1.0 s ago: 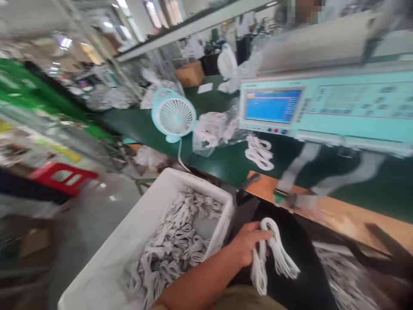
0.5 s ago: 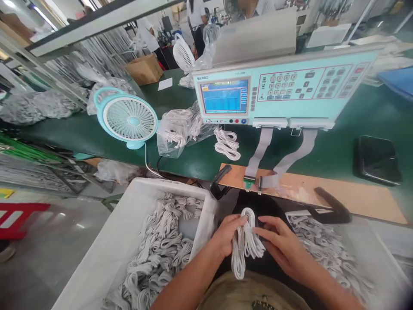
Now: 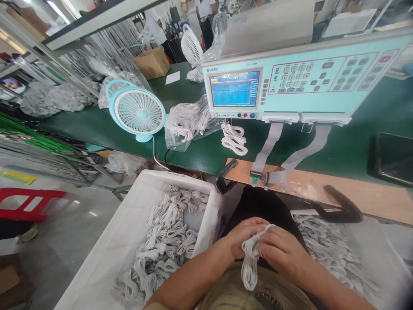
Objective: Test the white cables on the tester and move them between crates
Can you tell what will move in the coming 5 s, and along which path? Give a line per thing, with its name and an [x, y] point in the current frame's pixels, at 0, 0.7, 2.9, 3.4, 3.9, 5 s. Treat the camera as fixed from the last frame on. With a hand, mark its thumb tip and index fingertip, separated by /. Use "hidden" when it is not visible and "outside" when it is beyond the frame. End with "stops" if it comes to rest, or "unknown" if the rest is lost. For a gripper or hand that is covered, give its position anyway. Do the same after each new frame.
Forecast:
coiled white cable: [257, 241] [269, 225] [258, 203] [259, 199] hidden hidden
coiled white cable: [249, 269] [246, 238] [244, 214] [246, 224] [249, 235] [269, 239]
left hand: [270, 229]/[270, 227] [269, 211]/[264, 218] [257, 185]/[252, 196] [258, 184]/[249, 196] [248, 191]/[250, 206] [268, 235]/[272, 234]
right hand: [263, 248]/[254, 250] [268, 205]/[265, 206] [264, 192]/[262, 193] unknown

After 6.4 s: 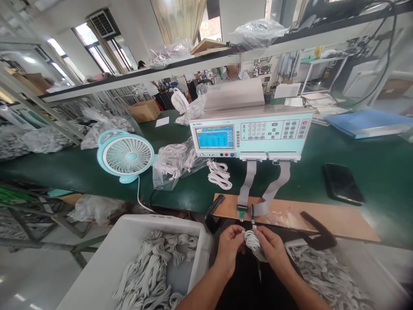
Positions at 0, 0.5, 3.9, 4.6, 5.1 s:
coiled white cable: [254, 245] [257, 247] hidden [255, 258] hidden
coiled white cable: hidden hidden hidden [244, 279] [263, 285]
coiled white cable: hidden hidden hidden [237, 292] [252, 304]

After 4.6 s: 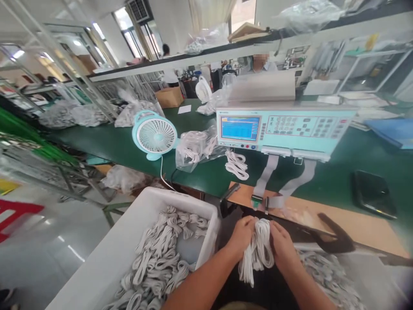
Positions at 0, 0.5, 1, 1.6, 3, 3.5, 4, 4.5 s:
coiled white cable: [252, 257] [268, 266] [271, 278] [269, 243] [264, 230] [263, 223] [263, 226] hidden
coiled white cable: [245, 265] [256, 278] [258, 288] hidden [247, 243] [251, 248] [255, 253] [260, 259]
left hand: [259, 217]/[258, 226] [269, 243]/[262, 236] [272, 251]/[271, 244] [258, 237]/[265, 236] [257, 209]/[258, 220] [258, 205]/[256, 217] [257, 208]/[253, 218] [255, 213]/[260, 226]
right hand: [263, 221]/[266, 228] [300, 271]/[290, 265] [278, 279]/[268, 277] [265, 223]/[264, 231] [263, 213]/[260, 217] unknown

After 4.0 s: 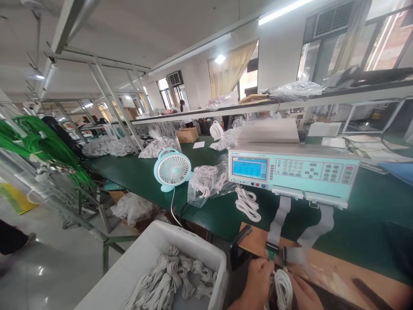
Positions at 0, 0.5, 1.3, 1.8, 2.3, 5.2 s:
coiled white cable: outside outside outside [287, 299] [286, 301] [278, 292]
left hand: [274, 260]/[270, 275] [273, 268]/[281, 288] outside [279, 276]/[278, 284] [278, 274]/[279, 287] [239, 270]/[240, 283]
right hand: [282, 271]/[282, 277] outside outside [285, 275]/[283, 284] [283, 272]/[281, 282] [282, 270]/[278, 274]

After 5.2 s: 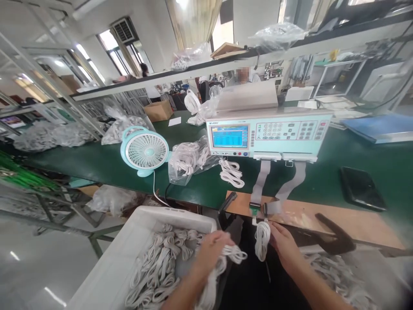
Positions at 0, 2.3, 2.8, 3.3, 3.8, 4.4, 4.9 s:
coiled white cable: [232, 254] hidden hidden [279, 260] [274, 251] [272, 248] [271, 248]
coiled white cable: [210, 288] hidden hidden [261, 265] [250, 267] [244, 257] [249, 257]

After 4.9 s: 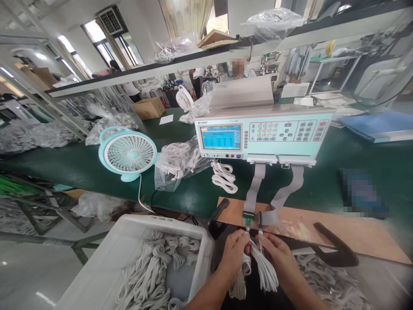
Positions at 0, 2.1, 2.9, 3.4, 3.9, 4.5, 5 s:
coiled white cable: [240, 277] [257, 309] outside [265, 301] [266, 284] [262, 263] [259, 260]
left hand: [248, 234]/[248, 249] [250, 237]/[256, 252] [267, 294]/[263, 285] [269, 301]/[258, 280] [272, 278]/[264, 281] [260, 245]/[258, 251] [256, 243]/[256, 252]
right hand: [260, 236]/[259, 245] [315, 301]/[306, 285] outside/[269, 300] [275, 297]/[261, 293] [274, 277]/[271, 279] [259, 239]/[260, 247] [259, 237]/[260, 247]

